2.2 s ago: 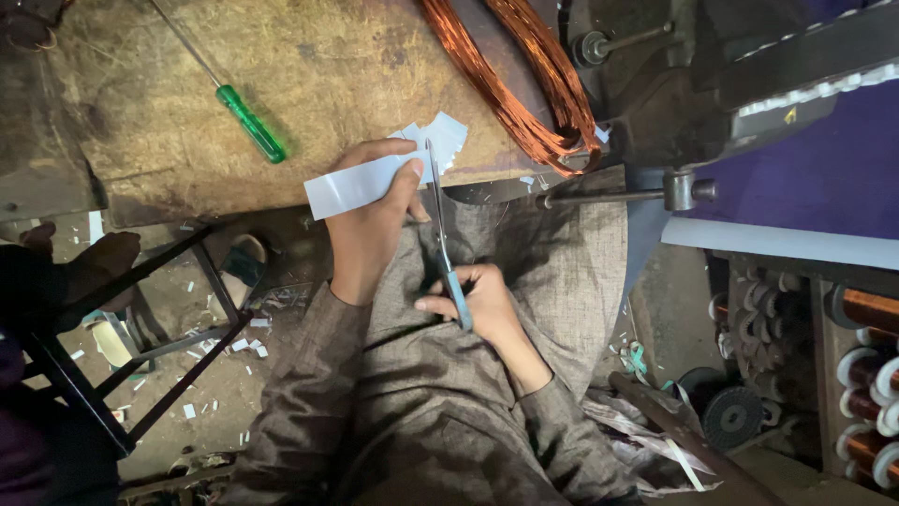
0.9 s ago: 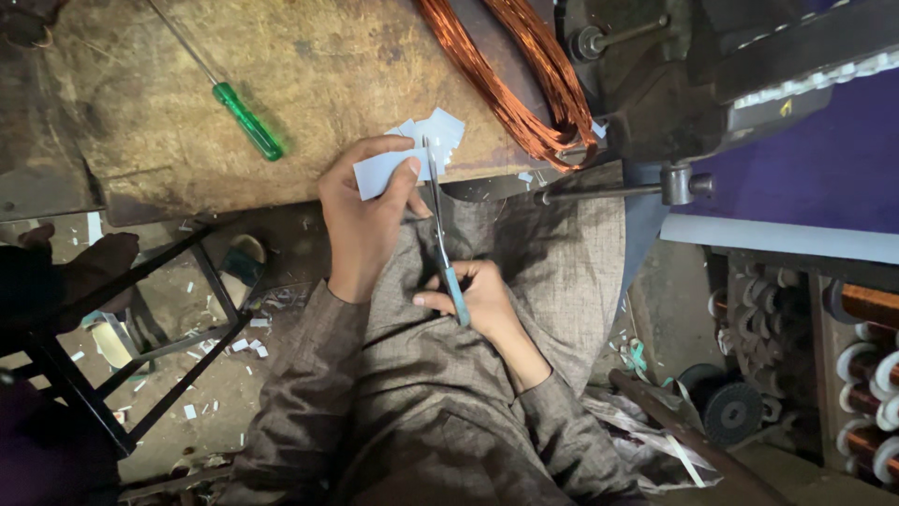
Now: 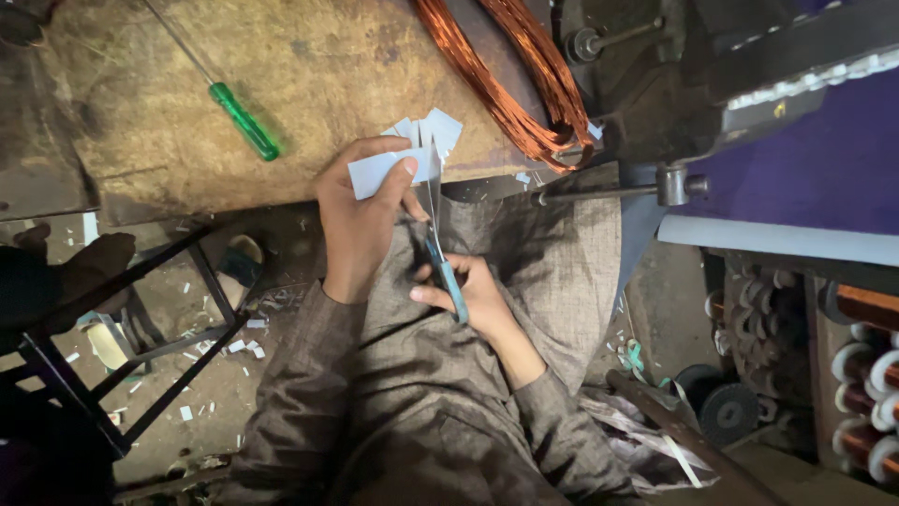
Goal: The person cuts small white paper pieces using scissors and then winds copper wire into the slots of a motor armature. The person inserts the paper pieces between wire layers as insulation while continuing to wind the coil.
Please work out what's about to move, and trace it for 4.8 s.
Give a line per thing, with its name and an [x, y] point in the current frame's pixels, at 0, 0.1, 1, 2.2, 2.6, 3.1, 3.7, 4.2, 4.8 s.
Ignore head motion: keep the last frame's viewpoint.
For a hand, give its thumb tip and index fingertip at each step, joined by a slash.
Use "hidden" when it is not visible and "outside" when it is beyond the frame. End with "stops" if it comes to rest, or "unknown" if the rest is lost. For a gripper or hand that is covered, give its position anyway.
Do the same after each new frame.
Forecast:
long white paper strip: [388, 173] [387, 175] [389, 176] [394, 164] [398, 165] [406, 164] stops
right hand: [415, 297]/[422, 285] [414, 296]/[421, 284] [412, 291]/[421, 285] [409, 294]/[425, 283] [412, 286]/[437, 295] [411, 290]/[432, 285] [407, 292]/[426, 281] [407, 289]/[426, 286] [405, 291]/[419, 286]

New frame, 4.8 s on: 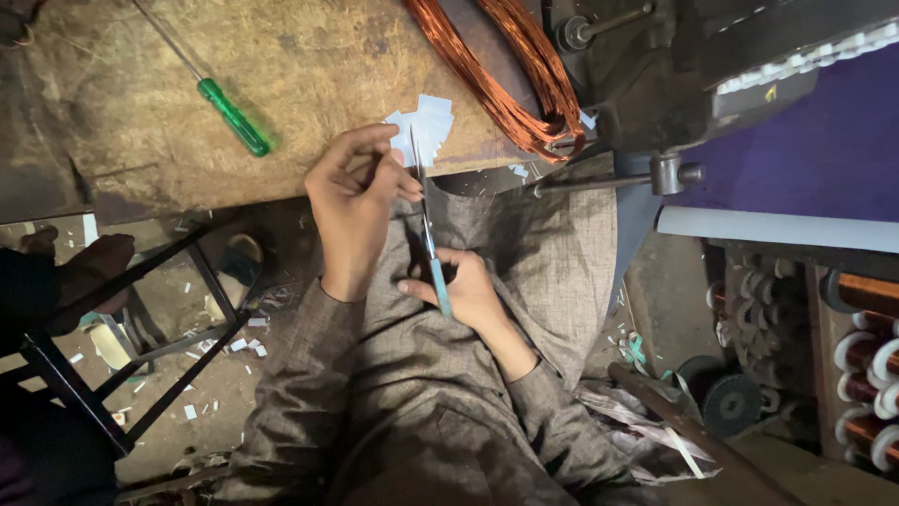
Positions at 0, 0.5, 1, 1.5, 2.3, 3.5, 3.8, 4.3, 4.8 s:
blue-handled scissors: [428, 235] [431, 234] [431, 236] [433, 235] [436, 234] [274, 91] [237, 45] stops
left hand: [396, 154]/[395, 132] [385, 154]/[389, 131] [404, 158]/[374, 121] [404, 157]/[363, 124] [405, 155]/[366, 127] [474, 287]/[470, 273] [505, 401]/[509, 366] [542, 387]/[531, 370] [543, 353]/[545, 338]
right hand: [403, 287]/[418, 281] [403, 286]/[419, 278] [403, 288]/[417, 276] [404, 284]/[420, 278] [415, 284]/[430, 286] [305, 250]/[314, 204] [464, 339]/[469, 326] [597, 301]/[600, 293] [567, 207]/[576, 200]

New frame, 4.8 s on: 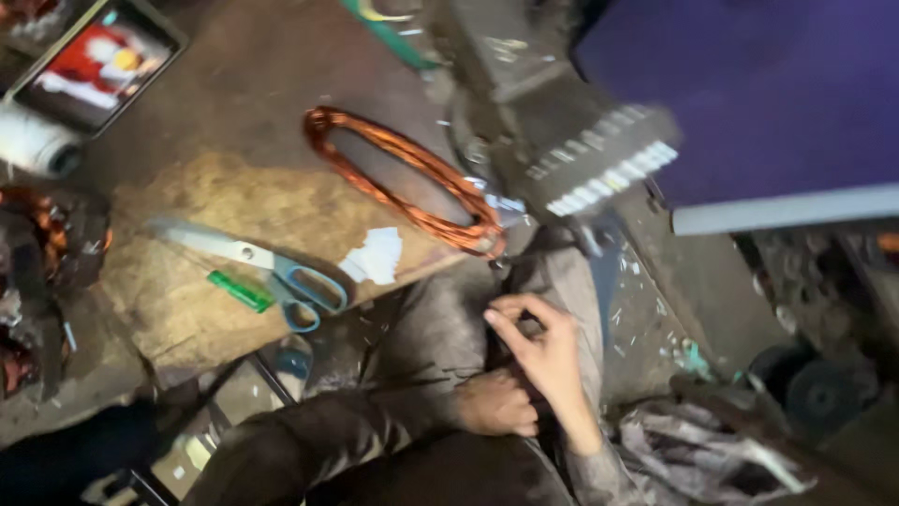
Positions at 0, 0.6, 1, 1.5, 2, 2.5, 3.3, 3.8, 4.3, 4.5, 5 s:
thin copper wire coil: hidden [313, 131] [347, 179] [437, 305] [540, 359] [519, 398] [519, 409] [543, 419] [536, 426] [531, 418] [522, 355]
left hand: [540, 428]/[541, 412] [489, 370]/[498, 354] [422, 304]/[396, 292] [408, 346]/[419, 271] [442, 357]/[456, 363] [480, 380]/[452, 414] [494, 392]/[467, 413] [493, 396]/[471, 414] [494, 403]/[460, 425] [494, 401]/[465, 425] [448, 325]/[430, 355]
right hand: [491, 315]/[498, 306] [364, 224]/[369, 197] [406, 221]/[412, 204] [443, 345]/[438, 341] [665, 370]/[635, 382] [559, 375]/[568, 366] [507, 369]/[526, 336] [588, 369]/[603, 361] [574, 331]/[604, 309] [543, 326]/[558, 310] [812, 455]/[857, 478]

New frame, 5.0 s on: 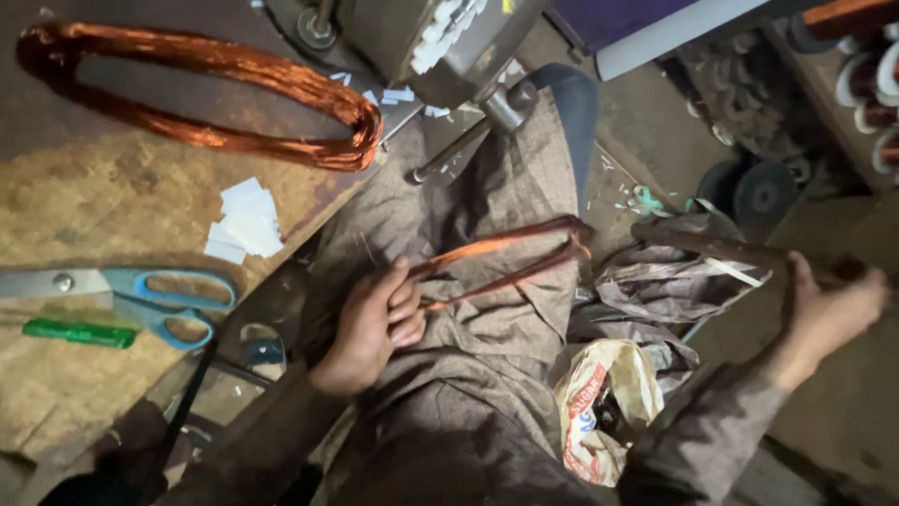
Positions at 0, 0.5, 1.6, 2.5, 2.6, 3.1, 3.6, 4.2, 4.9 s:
thin copper wire coil: [492, 267] [509, 253] [537, 313] [612, 156] [637, 159] [594, 198] [584, 247] [587, 253] [581, 255]
left hand: [399, 263]/[390, 303] [407, 260]/[404, 302] [484, 293]/[482, 324] outside outside [432, 233]/[439, 195] [450, 231]/[529, 236] [400, 203]/[432, 212] [453, 219]/[436, 273]
right hand: [798, 259]/[845, 267] [479, 309]/[468, 289] [495, 349]/[452, 327] [521, 106]/[552, 76] [539, 116]/[569, 89] [555, 202]/[585, 175] [544, 265]/[574, 231] [541, 269]/[555, 237] [536, 264]/[548, 240]

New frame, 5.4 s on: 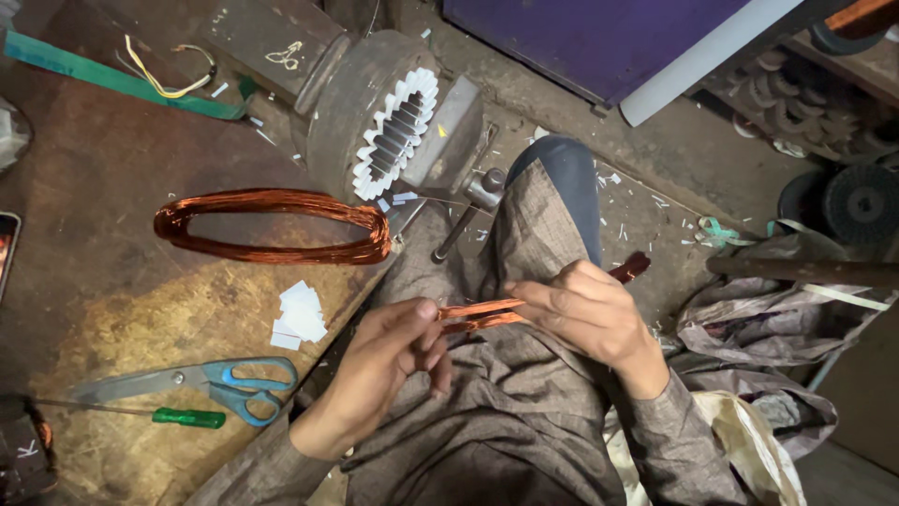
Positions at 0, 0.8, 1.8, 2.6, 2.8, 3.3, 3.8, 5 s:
blue-handled scissors: [188, 377] [188, 377] [188, 377] [136, 385] hidden hidden hidden hidden
thin copper wire coil: [541, 298] [523, 298] [503, 194] [458, 176] [453, 176] [463, 167] [453, 174] [443, 153]
left hand: [420, 302]/[419, 344] [424, 299]/[433, 345] [374, 118]/[383, 64] [381, 110]/[403, 71] [390, 117]/[401, 79] [374, 129]/[380, 92] [360, 153]/[376, 115] [262, 338]/[248, 323]
right hand: [523, 315]/[527, 296] [484, 341]/[472, 317] [426, 181]/[429, 162] [470, 160]/[476, 147] [465, 170]/[469, 154] [437, 207]/[474, 189] [449, 200]/[454, 186] [362, 339]/[325, 336]

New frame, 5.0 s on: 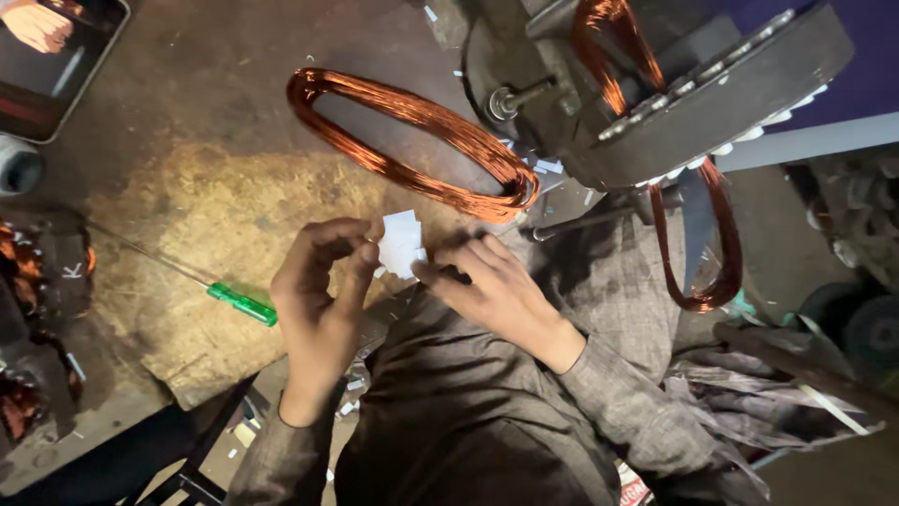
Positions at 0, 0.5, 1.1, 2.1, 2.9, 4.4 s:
small white paper piece: hidden [453, 229] [497, 269] [717, 193] hidden hidden
small white paper piece: hidden hidden hidden hidden [475, 250] [773, 180]
left hand: [373, 249]/[363, 226] [433, 249]/[421, 216] [488, 278]/[481, 263] [667, 215]/[660, 97] [485, 231]/[446, 169] [674, 268]/[712, 92]
right hand: [447, 288]/[418, 270] [473, 242]/[479, 212] [497, 285]/[503, 260] [664, 222]/[744, 177] [488, 278]/[492, 238] [780, 200]/[813, 194]

